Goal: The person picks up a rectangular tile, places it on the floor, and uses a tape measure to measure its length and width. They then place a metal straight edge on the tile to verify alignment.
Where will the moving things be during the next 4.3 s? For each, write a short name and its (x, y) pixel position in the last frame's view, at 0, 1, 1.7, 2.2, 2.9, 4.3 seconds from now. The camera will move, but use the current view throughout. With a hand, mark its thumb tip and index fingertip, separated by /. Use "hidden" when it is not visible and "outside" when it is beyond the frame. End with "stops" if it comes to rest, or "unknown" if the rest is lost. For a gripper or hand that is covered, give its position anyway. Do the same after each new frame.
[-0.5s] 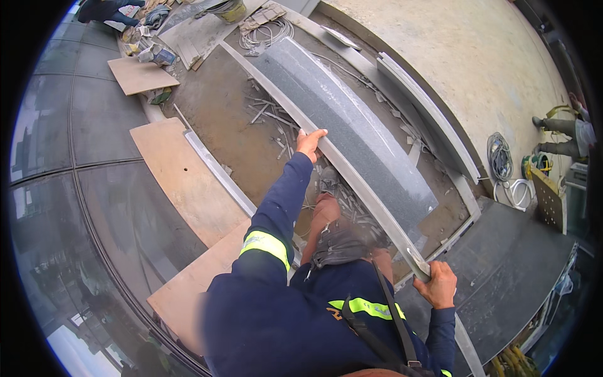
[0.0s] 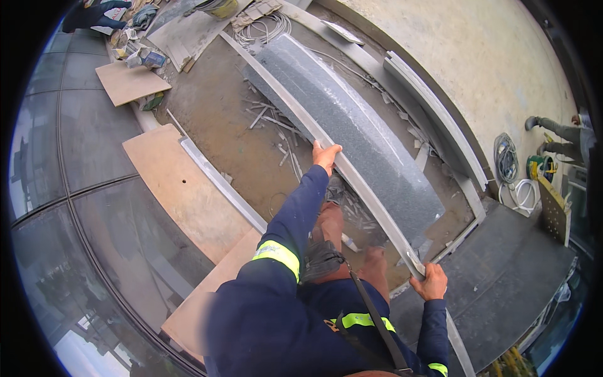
long metal straight edge: (358, 183) (347, 201) (352, 170) (354, 176) (358, 182) (302, 106)
left hand: (341, 148)/(320, 140) (325, 146)/(319, 143) (331, 228)/(325, 223) (338, 220)/(333, 218) (326, 236)/(321, 232) (253, 208)/(254, 207)
right hand: (414, 278)/(424, 268) (381, 236)/(390, 230) (381, 215)/(386, 210) (380, 216)/(386, 210) (380, 209)/(380, 207) (349, 145)/(353, 143)

